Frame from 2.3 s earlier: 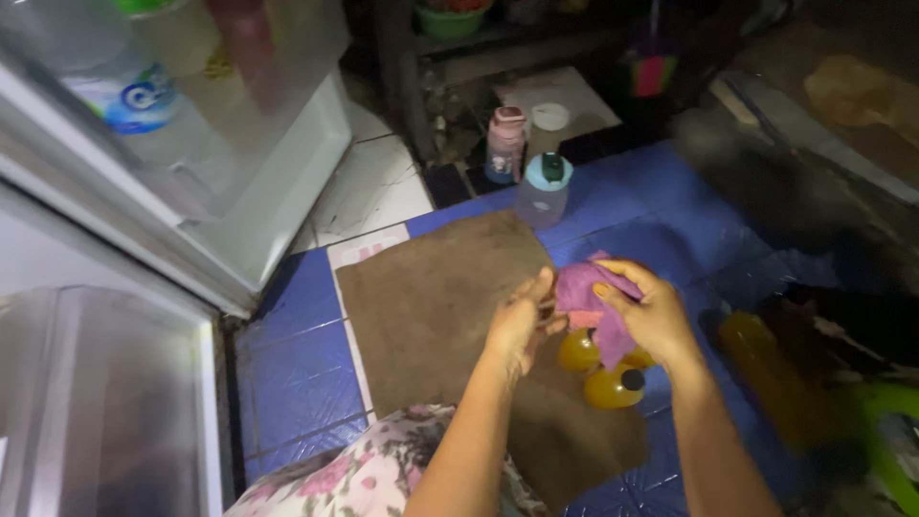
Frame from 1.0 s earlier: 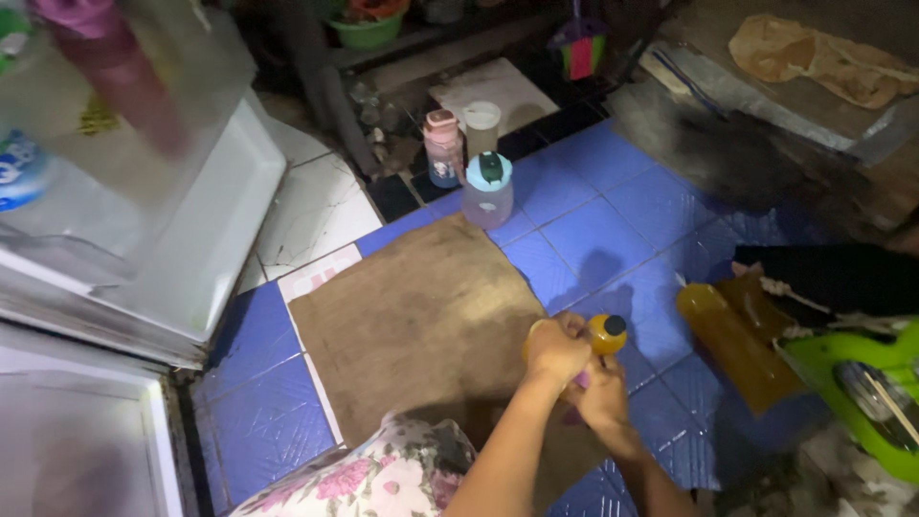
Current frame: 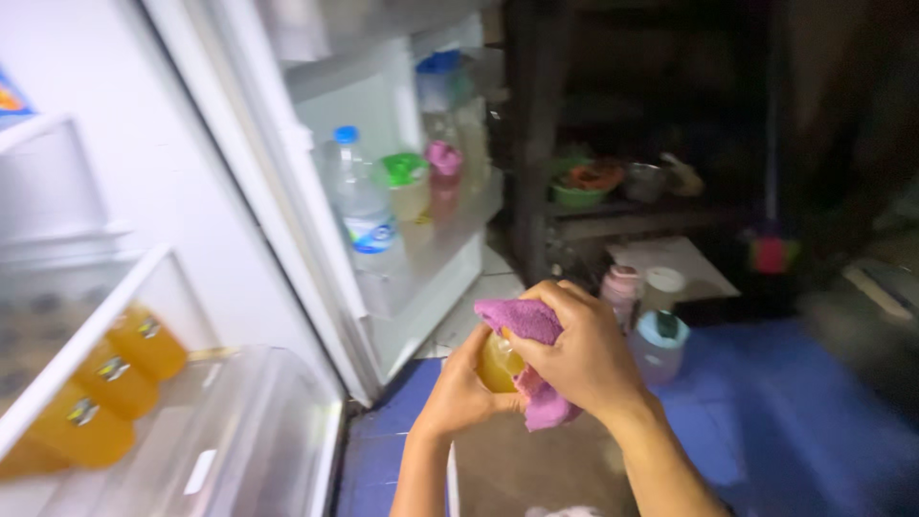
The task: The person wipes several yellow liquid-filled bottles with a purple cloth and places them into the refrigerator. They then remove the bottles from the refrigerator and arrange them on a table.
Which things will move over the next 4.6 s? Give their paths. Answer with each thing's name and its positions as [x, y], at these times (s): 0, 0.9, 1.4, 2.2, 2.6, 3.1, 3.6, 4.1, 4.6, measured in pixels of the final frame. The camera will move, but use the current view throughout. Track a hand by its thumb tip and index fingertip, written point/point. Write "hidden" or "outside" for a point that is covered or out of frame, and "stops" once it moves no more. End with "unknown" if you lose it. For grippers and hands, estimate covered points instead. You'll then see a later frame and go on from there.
purple cloth: [531, 345] [366, 303] [406, 428] [395, 343] [419, 347] [397, 343] [382, 447] [331, 418] [234, 432]
yellow juice bottle with black cap: [500, 362] [337, 316] [343, 324] [351, 343] [378, 371] [345, 354] [278, 358] [225, 367] [160, 387]
left hand: [537, 404]/[510, 316] [382, 324]/[355, 304] [368, 339]/[348, 297] [393, 338]/[336, 300] [416, 380]/[389, 320] [387, 356]/[334, 311] [328, 361]/[256, 327] [272, 346]/[202, 342] [203, 374]/[126, 381]
right hand: [510, 334]/[516, 306] [387, 294]/[381, 275] [394, 315]/[366, 317] [404, 288]/[369, 284] [389, 312]/[378, 299] [411, 291]/[366, 307] [357, 370]/[347, 378] [313, 357]/[298, 361] [208, 433]/[210, 396]

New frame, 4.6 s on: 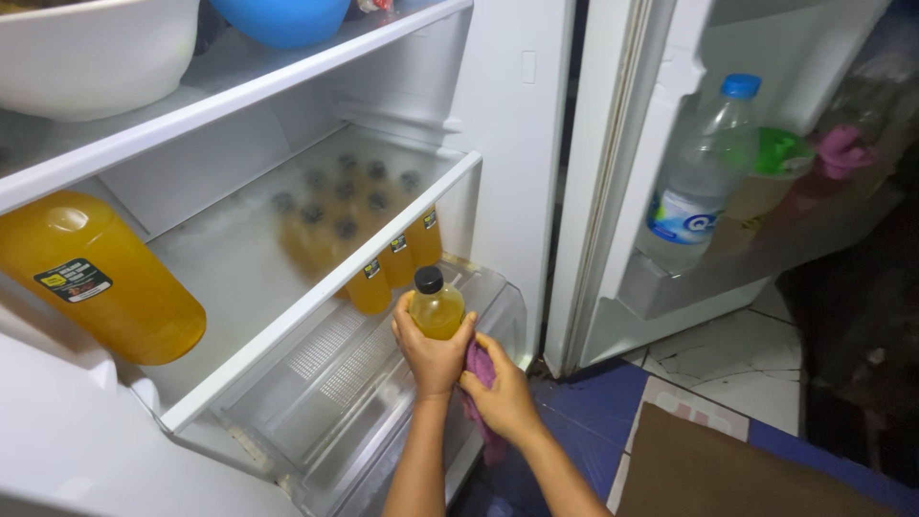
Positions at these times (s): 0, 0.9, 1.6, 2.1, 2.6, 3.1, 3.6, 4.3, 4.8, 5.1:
purple cloth: [481, 388] [429, 351] [438, 356] [431, 358] [464, 350] [479, 353] [468, 335] [495, 322] [636, 339] outside
yellow juice bottle with black cap: [437, 312] [392, 274] [416, 246] [418, 243] [444, 235] [431, 232] [431, 229] [437, 240] stops
left hand: [472, 316]/[414, 294] [417, 295]/[377, 284] [428, 269]/[399, 251] [428, 271]/[401, 251] [450, 271]/[425, 255] [450, 259]/[413, 242] [452, 256]/[416, 242] [470, 271]/[460, 271] [625, 302]/[632, 300] [870, 469]/[855, 469]
right hand: [462, 377]/[469, 339] [410, 338]/[416, 307] [418, 324]/[434, 291] [411, 325]/[420, 291] [458, 312]/[477, 285] [473, 321]/[486, 297] [461, 306]/[474, 281] [497, 286]/[510, 264] [640, 291]/[639, 270] [909, 466]/[868, 426]

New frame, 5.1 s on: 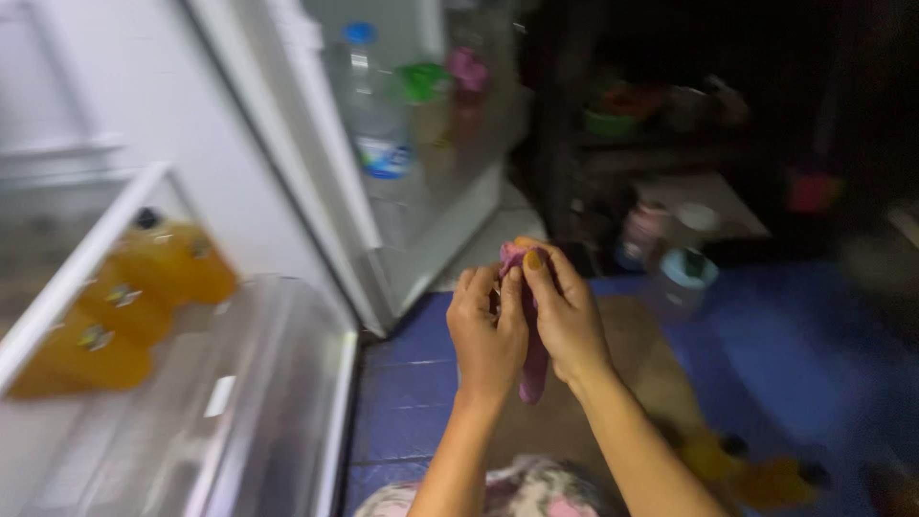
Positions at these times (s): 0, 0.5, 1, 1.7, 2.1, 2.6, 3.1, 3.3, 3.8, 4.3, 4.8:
purple cloth: [526, 309] [733, 394] [821, 444] [764, 436] [741, 432] [678, 287] [503, 237] [385, 262] [405, 385] [431, 284] [435, 237]
yellow juice bottle with black cap: [711, 457] [711, 457] [711, 457] [721, 459] [726, 460] [654, 329] [424, 295] [378, 294] [349, 298] [337, 293] [381, 302]
left hand: [513, 270]/[512, 275] [737, 331]/[743, 340] [746, 380]/[747, 386] [720, 399]/[710, 397] [738, 373]/[733, 369] [673, 387]/[640, 280] [447, 298]/[416, 252] [400, 289]/[371, 250] [378, 306]/[343, 255] [393, 275]/[302, 268] [420, 305]/[373, 238]
right hand: [532, 258]/[515, 245] [726, 384]/[726, 329] [815, 426]/[820, 404] [702, 440]/[705, 427] [720, 432]/[731, 411] [679, 309]/[686, 262] [521, 227]/[519, 161] [415, 262]/[392, 219] [403, 288]/[380, 296] [421, 287]/[409, 282] [460, 248]/[416, 230]

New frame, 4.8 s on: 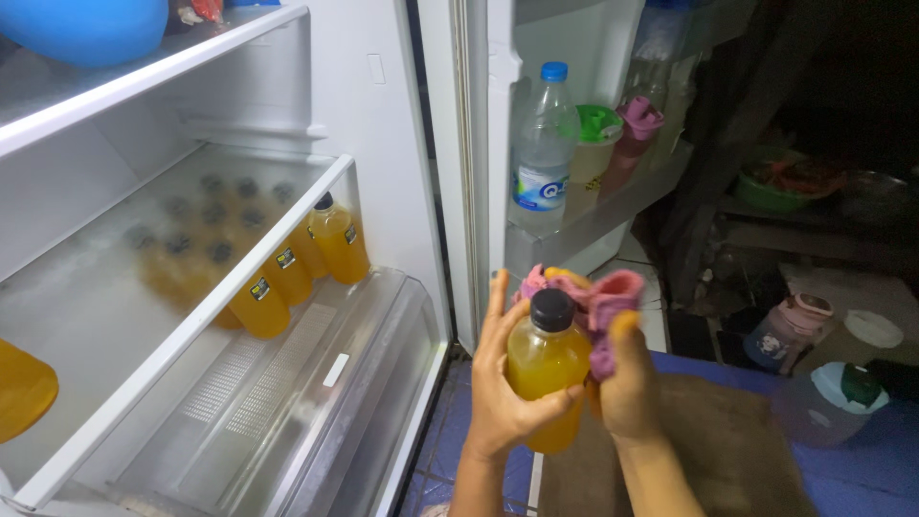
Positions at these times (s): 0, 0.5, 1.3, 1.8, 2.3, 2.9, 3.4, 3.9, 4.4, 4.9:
purple cloth: [603, 309] [512, 457] [457, 364] [351, 361] [335, 353] [339, 373] [346, 373] [387, 357] [657, 386] outside
yellow juice bottle with black cap: [547, 371] [501, 356] [394, 340] [309, 308] [304, 286] [296, 284] [304, 279] [314, 268] stops
left hand: [581, 382]/[541, 295] [530, 372]/[484, 293] [422, 329]/[371, 306] [337, 304]/[295, 291] [325, 285]/[284, 269] [311, 304]/[274, 304] [313, 309]/[290, 306] [359, 309]/[354, 304] [652, 333]/[649, 321] outside
right hand: [634, 331]/[577, 294] [523, 362]/[498, 363] [444, 350]/[448, 330] [332, 370]/[344, 325] [317, 353]/[325, 321] [311, 348]/[308, 308] [325, 348]/[314, 306] [376, 356]/[365, 333] [634, 409]/[616, 376] outside

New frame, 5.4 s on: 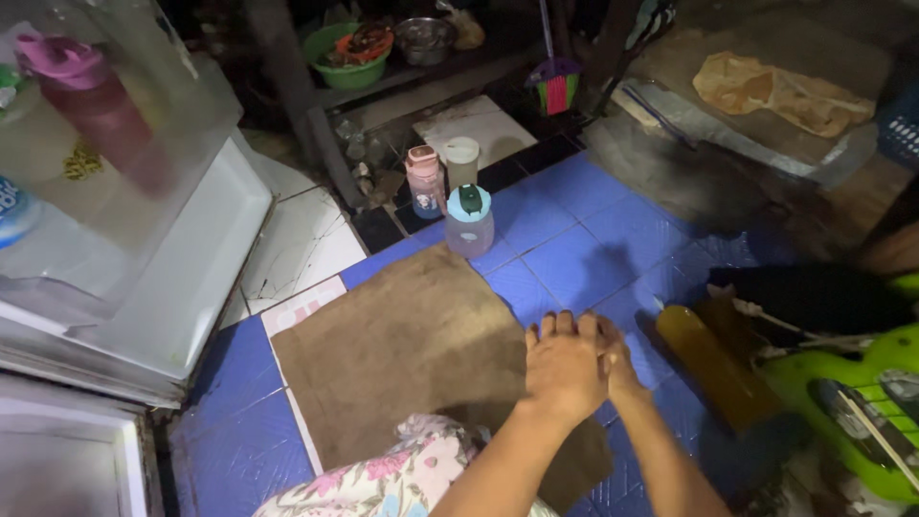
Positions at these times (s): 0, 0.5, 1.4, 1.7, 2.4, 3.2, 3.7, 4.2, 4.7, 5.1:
purple cloth: [569, 336] [576, 344] [338, 322] outside outside outside outside outside outside outside
yellow juice bottle with black cap: hidden hidden [293, 417] outside outside outside outside hidden hidden hidden
left hand: [608, 363]/[587, 321] [569, 396]/[564, 367] [399, 396]/[296, 303] [91, 485]/outside outside outside unknown
right hand: [573, 341]/[578, 317] [577, 346]/[589, 338] [343, 355]/[318, 294] outside [9, 511]/outside outside outside outside unknown

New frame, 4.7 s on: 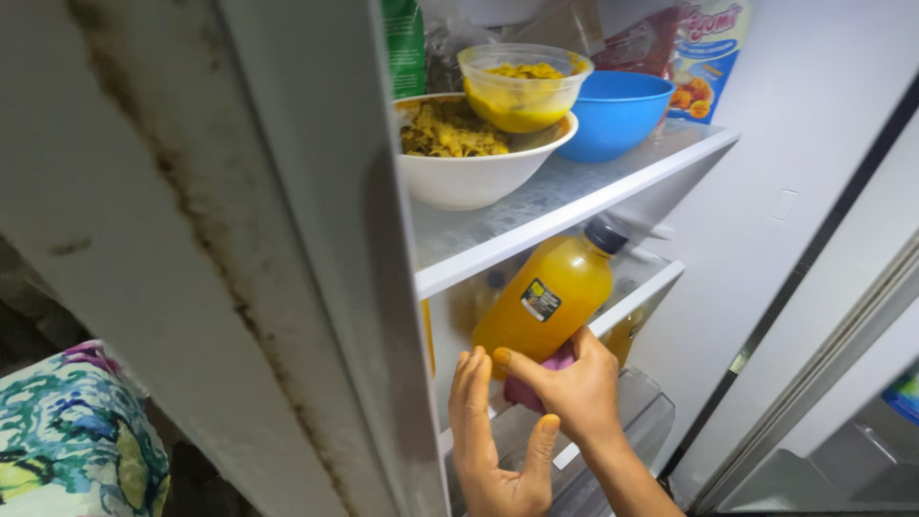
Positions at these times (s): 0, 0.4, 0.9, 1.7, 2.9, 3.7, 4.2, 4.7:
purple cloth: [534, 381] [543, 353] [520, 329] [454, 336] [394, 316] [403, 315] [402, 342] [374, 325]
yellow juice bottle with black cap: [551, 297] [544, 277] [495, 294] [427, 302] hidden hidden hidden hidden
yellow juice bottle with black label: [427, 333] [427, 333] [427, 333] [427, 333] [427, 333] [427, 333] [343, 313] [325, 316]
left hand: [551, 417]/[477, 361] [554, 411]/[492, 351] [538, 410]/[482, 359] [474, 397]/[391, 372] [440, 390]/[349, 372] [444, 391]/[360, 372] [413, 403]/[340, 378] [429, 400]/[349, 380]
right hand: [508, 353]/[530, 327] [517, 313]/[532, 308] [492, 315]/[510, 284] [427, 336]/[432, 284] [377, 306]/[369, 303] [373, 311]/[383, 306] [366, 336]/[349, 296] [350, 308]/[355, 312]

